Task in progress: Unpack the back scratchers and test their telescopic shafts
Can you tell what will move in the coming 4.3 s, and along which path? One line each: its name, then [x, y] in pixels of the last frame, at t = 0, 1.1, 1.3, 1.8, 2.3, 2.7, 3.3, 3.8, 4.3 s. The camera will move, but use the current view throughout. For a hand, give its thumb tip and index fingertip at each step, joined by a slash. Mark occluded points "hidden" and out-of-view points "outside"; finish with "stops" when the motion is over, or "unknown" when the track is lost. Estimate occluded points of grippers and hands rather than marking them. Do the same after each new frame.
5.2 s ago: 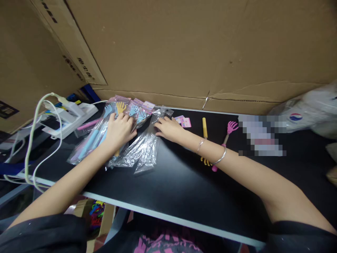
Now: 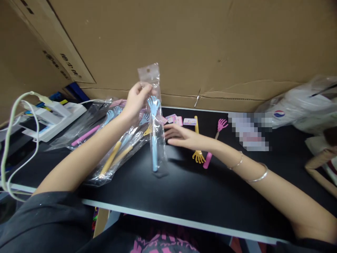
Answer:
blue back scratcher: [154, 134] [210, 131] [210, 137] [203, 134] [209, 139] stops
yellow back scratcher: [131, 148] [131, 148] [131, 148] [131, 148] [131, 148] [130, 148] [135, 149] [144, 158] [144, 160]
clear plastic sleeve: [154, 121] [109, 114] [104, 117] [77, 120] [75, 130] stops
clear plastic sleeve: [133, 145] [133, 145] [133, 145] [133, 145] [133, 145] [133, 146] [139, 146] [148, 155] [147, 158]
small pink label card: hidden [160, 120] [160, 120] [160, 120] [160, 120] [160, 119] [172, 114] [186, 125] [184, 128]
left hand: [151, 83]/[151, 87] [118, 78]/[115, 79] [125, 84]/[123, 79] [105, 100]/[102, 89] [132, 154]/[139, 137] [129, 152]/[136, 139] [150, 131]/[153, 123] [182, 129]/[182, 133] [179, 132]/[175, 136]
right hand: [169, 141]/[162, 128] [221, 145]/[218, 137] [213, 149]/[209, 143] [196, 147]/[192, 146] [146, 136]/[145, 138] [155, 131]/[153, 132] [161, 131]/[159, 133] [187, 128]/[181, 127] [183, 134]/[187, 123]

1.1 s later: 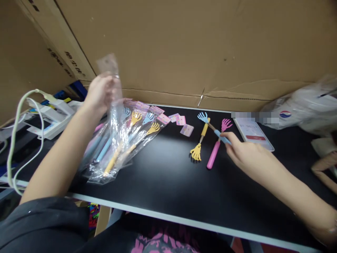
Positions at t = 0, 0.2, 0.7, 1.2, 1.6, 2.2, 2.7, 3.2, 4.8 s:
blue back scratcher: [215, 131] [214, 137] [209, 134] [215, 139] stops
yellow back scratcher: [135, 146] [135, 146] [135, 146] [135, 146] [133, 147] [139, 149] [149, 157] [148, 160] [146, 141]
clear plastic sleeve: [113, 112] [108, 116] [81, 119] [79, 128] stops
clear plastic sleeve: [138, 143] [138, 143] [138, 143] [138, 143] [136, 145] [143, 146] [153, 155] [152, 157] [150, 134]
small pink label card: [164, 119] [164, 119] [164, 119] [164, 119] [163, 118] [176, 113] [190, 125] [188, 127] [192, 128]
left hand: [122, 76]/[118, 78] [129, 82]/[127, 78] [109, 99]/[105, 88] [135, 154]/[142, 136] [132, 151]/[139, 138] [153, 130]/[157, 122] [186, 128]/[186, 132] [183, 132]/[178, 136] [159, 87]/[162, 98]
right hand: [225, 145]/[222, 137] [216, 149]/[213, 143] [200, 147]/[195, 146] [149, 136]/[148, 137] [158, 130]/[156, 132] [164, 131]/[162, 132] [191, 128]/[184, 127] [187, 133]/[191, 123] [191, 120]/[189, 115]

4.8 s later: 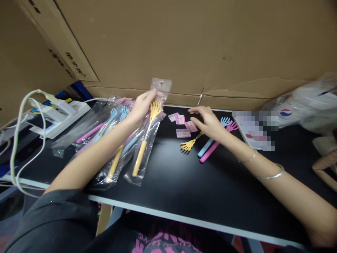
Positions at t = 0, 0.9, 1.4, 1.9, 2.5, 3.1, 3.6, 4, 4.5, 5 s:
yellow back scratcher: [145, 139] [149, 133] [220, 138] [211, 143] stops
yellow back scratcher: [121, 146] [121, 146] [121, 146] [121, 146] [133, 137] [143, 136] [147, 131] [145, 128] [131, 116] [133, 106]
clear plastic sleeve: [148, 132] [103, 115] [85, 108] [71, 129] stops
clear plastic sleeve: [121, 146] [121, 146] [121, 146] [121, 146] [139, 131] [150, 135] [153, 130] [151, 126] [141, 108] [129, 103]
small pink label card: hidden hidden hidden hidden [169, 97] [190, 127] [191, 123] [188, 122] [194, 123] [194, 123]
right hand: [190, 119]/[189, 113] [165, 154]/[164, 155] [222, 153]/[215, 156] [206, 161]/[207, 169] [182, 130]/[180, 134] [189, 124]/[193, 121] [191, 120]/[200, 119] [199, 121]/[191, 118] [201, 119]/[196, 118] [159, 140]/[159, 135]

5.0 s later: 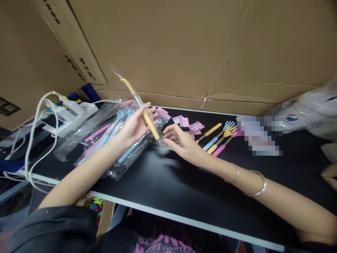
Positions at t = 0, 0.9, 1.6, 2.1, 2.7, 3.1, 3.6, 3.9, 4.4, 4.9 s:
yellow back scratcher: [141, 108] [149, 127] [220, 143] [196, 144] [205, 144] stops
blue back scratcher: [140, 141] [140, 141] [140, 141] [140, 141] [149, 136] [154, 126] [151, 127] [145, 127] [132, 104] [139, 107]
clear plastic sleeve: [139, 106] [82, 58] [88, 120] [84, 129] stops
clear plastic sleeve: [140, 141] [140, 141] [140, 141] [140, 141] [152, 135] [159, 125] [155, 126] [150, 126] [135, 97] [132, 101]
small pink label card: [163, 114] [163, 114] [163, 114] [163, 114] [183, 121] [196, 117] [188, 120] [184, 121] [190, 128] [190, 128]
left hand: [144, 105]/[152, 103] [98, 83]/[110, 78] [107, 113]/[97, 104] [149, 144]/[141, 132] [151, 138]/[152, 133] [153, 128]/[158, 123] [150, 130]/[154, 124] [145, 129]/[149, 123] [133, 109]/[140, 106] [144, 102]/[145, 103]
right hand: [165, 141]/[164, 136] [168, 150]/[169, 152] [215, 153]/[213, 162] [199, 164]/[202, 169] [200, 146]/[196, 142] [193, 116]/[190, 112] [193, 117]/[195, 116] [195, 119]/[188, 119] [195, 120]/[192, 121] [160, 142]/[165, 138]

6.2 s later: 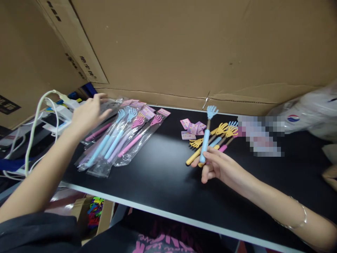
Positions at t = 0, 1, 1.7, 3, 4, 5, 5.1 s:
blue back scratcher: [207, 134] [195, 143] stops
pink back scratcher: [140, 136] [151, 135] [149, 127] [142, 126] [161, 122] [195, 122] [195, 121]
clear plastic sleeve: [94, 116] [85, 127] stops
clear plastic sleeve: [141, 137] [156, 132] [155, 127] [148, 125] [170, 121] [208, 111] [207, 112]
small pink label card: [164, 112] [185, 114] [188, 124] [179, 125] hidden hidden hidden
left hand: [116, 111]/[108, 96] [143, 138]/[142, 138] [136, 129]/[142, 129] [125, 129]/[139, 127] [144, 125]/[144, 118] [170, 141]/[175, 145] [167, 135]/[176, 142]
right hand: [200, 151]/[198, 155] [199, 138]/[201, 136] [200, 119]/[195, 116] [187, 130]/[181, 127] [184, 117]/[179, 122] [225, 87]/[206, 95] [225, 90]/[207, 96]

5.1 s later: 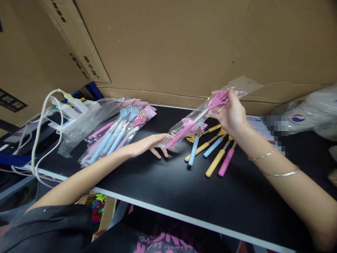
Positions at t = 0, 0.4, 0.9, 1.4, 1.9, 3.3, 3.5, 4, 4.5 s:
blue back scratcher: [196, 141] [196, 141] [196, 141] [196, 141] [196, 141] [189, 124] [190, 115] [201, 134] [206, 141]
pink back scratcher: [196, 120] [190, 120] [196, 138] [187, 145] [187, 145] [181, 127] [180, 121] [195, 134] [201, 130]
yellow back scratcher with dark-tipped claw: [207, 131] [207, 131] [207, 131] [207, 131] [207, 131] [211, 128] [218, 118] [226, 141] [235, 154]
clear plastic sleeve: [208, 111] [217, 106] [274, 81] [175, 109] [91, 118] [91, 125] stops
left hand: [168, 134]/[177, 140] [167, 136]/[169, 143] [183, 146]/[183, 140] [153, 133]/[152, 125] [92, 117]/[88, 110] [185, 129]/[184, 131] [186, 120]/[183, 124] [202, 139]/[199, 136] [205, 132]/[201, 125]
right hand: [227, 88]/[209, 95] [240, 83]/[221, 86] [336, 49]/[300, 45] [180, 116]/[178, 110] [195, 137]/[186, 142] [209, 126]/[204, 128] [212, 118]/[208, 118] [218, 135]/[232, 124] [207, 130]/[206, 127]

